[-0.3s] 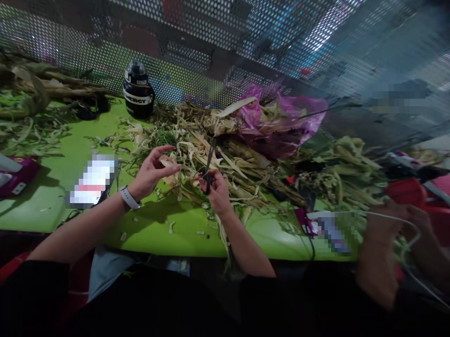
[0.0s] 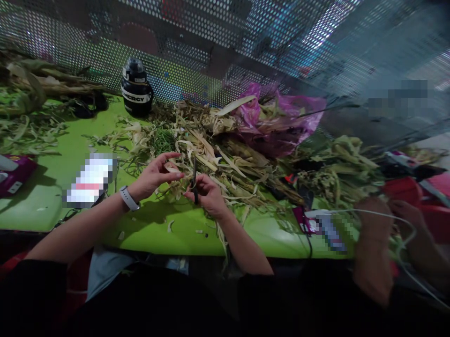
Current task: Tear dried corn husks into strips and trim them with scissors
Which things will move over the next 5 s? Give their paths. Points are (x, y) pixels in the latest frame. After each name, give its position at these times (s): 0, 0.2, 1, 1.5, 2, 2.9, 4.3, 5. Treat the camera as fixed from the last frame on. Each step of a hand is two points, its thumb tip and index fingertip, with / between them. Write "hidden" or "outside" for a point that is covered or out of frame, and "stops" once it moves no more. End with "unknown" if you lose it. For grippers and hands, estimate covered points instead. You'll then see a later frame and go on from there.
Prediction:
black-handled scissors: (195, 183) (200, 180) (187, 185) (196, 183) (196, 183) (214, 160) stops
pale corn husk strip: (174, 170) (178, 176) (179, 177) (175, 153) (180, 165) (180, 166) (185, 185) (186, 182)
left hand: (182, 178)/(182, 157) (182, 181)/(184, 158) (185, 178)/(182, 173) (171, 156)/(169, 155) (177, 166)/(177, 165) (178, 170)/(178, 162) (188, 183)/(180, 190) (189, 182)/(182, 191)
right hand: (184, 196)/(193, 186) (186, 190)/(196, 181) (185, 193)/(189, 183) (188, 190)/(195, 185) (186, 193)/(194, 189) (218, 165)/(219, 163) (189, 195)/(183, 191) (188, 191)/(185, 188)

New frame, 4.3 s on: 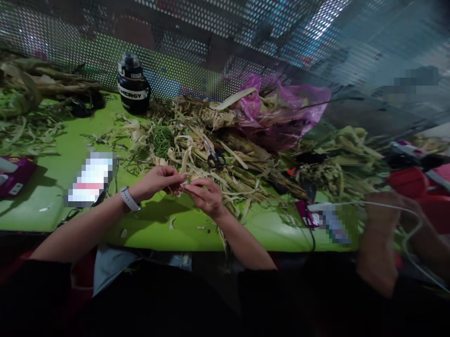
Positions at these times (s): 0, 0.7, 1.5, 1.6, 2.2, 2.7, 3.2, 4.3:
pale corn husk strip: (185, 182) (185, 179) (190, 171) (190, 171) (190, 172) (188, 172) (186, 179) (189, 180)
right hand: (189, 191)/(183, 188) (188, 188)/(185, 185) (189, 180)/(195, 173) (190, 180)/(194, 172) (187, 180)/(190, 185) (186, 183)/(187, 187) (189, 182)/(191, 189) (191, 183)/(190, 183)

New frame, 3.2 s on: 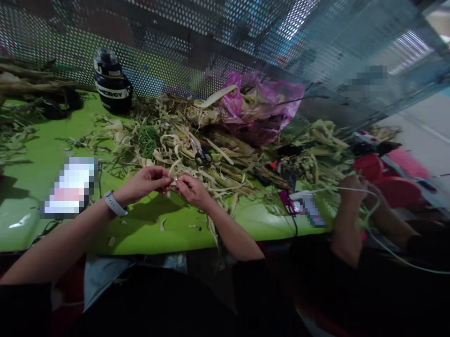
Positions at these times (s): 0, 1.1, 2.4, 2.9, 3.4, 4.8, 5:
pale corn husk strip: (174, 180) (177, 181) (178, 170) (176, 177) (175, 177) (181, 175) (181, 175)
left hand: (174, 181)/(171, 181) (175, 182)/(171, 181) (177, 184)/(174, 172) (175, 183)/(172, 180) (172, 182)/(171, 179) (177, 183)/(176, 182) (177, 184)/(177, 182)
right hand: (177, 183)/(180, 190) (179, 184)/(179, 184) (181, 177)/(184, 182) (181, 179)/(184, 183) (181, 184)/(179, 181) (182, 179)/(179, 179) (181, 180)/(176, 177)

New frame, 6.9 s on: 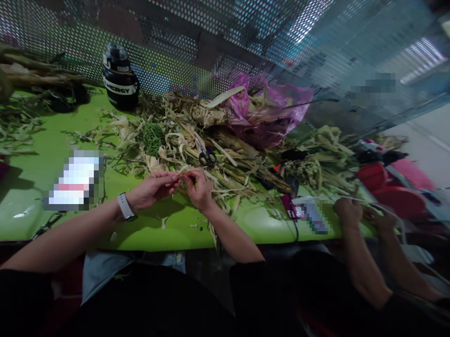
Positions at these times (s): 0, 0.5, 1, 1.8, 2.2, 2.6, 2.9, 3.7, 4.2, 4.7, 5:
right hand: (183, 178)/(184, 178) (183, 178)/(186, 169) (183, 181)/(179, 178) (181, 178)/(182, 176) (181, 180)/(177, 176) (181, 179)/(181, 177) (182, 179)/(185, 171) (181, 182)/(177, 177) (182, 180)/(183, 177) (181, 180)/(187, 168) (180, 180)/(183, 183)

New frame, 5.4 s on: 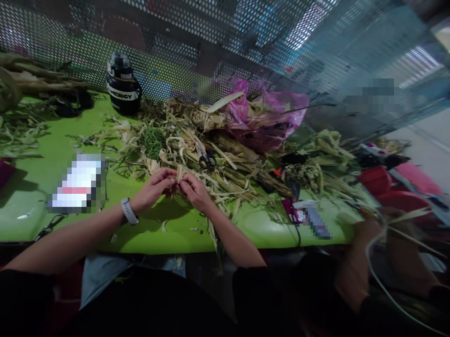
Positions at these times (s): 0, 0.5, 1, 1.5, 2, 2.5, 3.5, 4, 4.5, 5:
left hand: (178, 179)/(177, 176) (181, 179)/(175, 190) (178, 183)/(172, 186) (181, 182)/(175, 191) (179, 178)/(170, 188) (181, 181)/(177, 180) (182, 179)/(179, 186) (182, 182)/(179, 185) (180, 180)/(175, 180) (180, 179)/(175, 179)
right hand: (180, 182)/(182, 187) (180, 183)/(182, 190) (182, 182)/(184, 187) (182, 183)/(183, 188) (183, 182)/(185, 188) (182, 181)/(184, 187) (183, 185)/(184, 182) (184, 182)/(185, 173) (183, 184)/(181, 181) (183, 183)/(181, 180)

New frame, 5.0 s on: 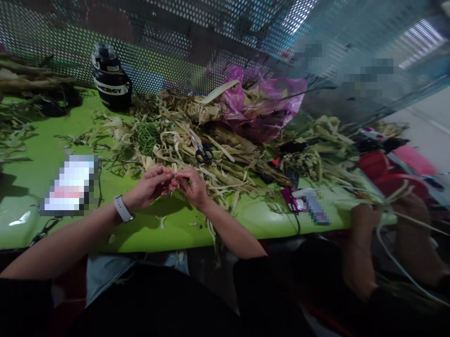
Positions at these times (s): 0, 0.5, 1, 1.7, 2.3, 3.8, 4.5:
left hand: (174, 176)/(169, 176) (178, 179)/(172, 180) (175, 177)/(172, 176) (178, 178)/(175, 183) (180, 182)/(177, 180) (175, 175)/(172, 179) (165, 167)/(165, 166)
right hand: (178, 179)/(176, 177) (179, 178)/(179, 167) (178, 180)/(178, 173) (178, 179)/(179, 178) (180, 178)/(180, 169) (175, 178)/(176, 176) (182, 172)/(182, 172)

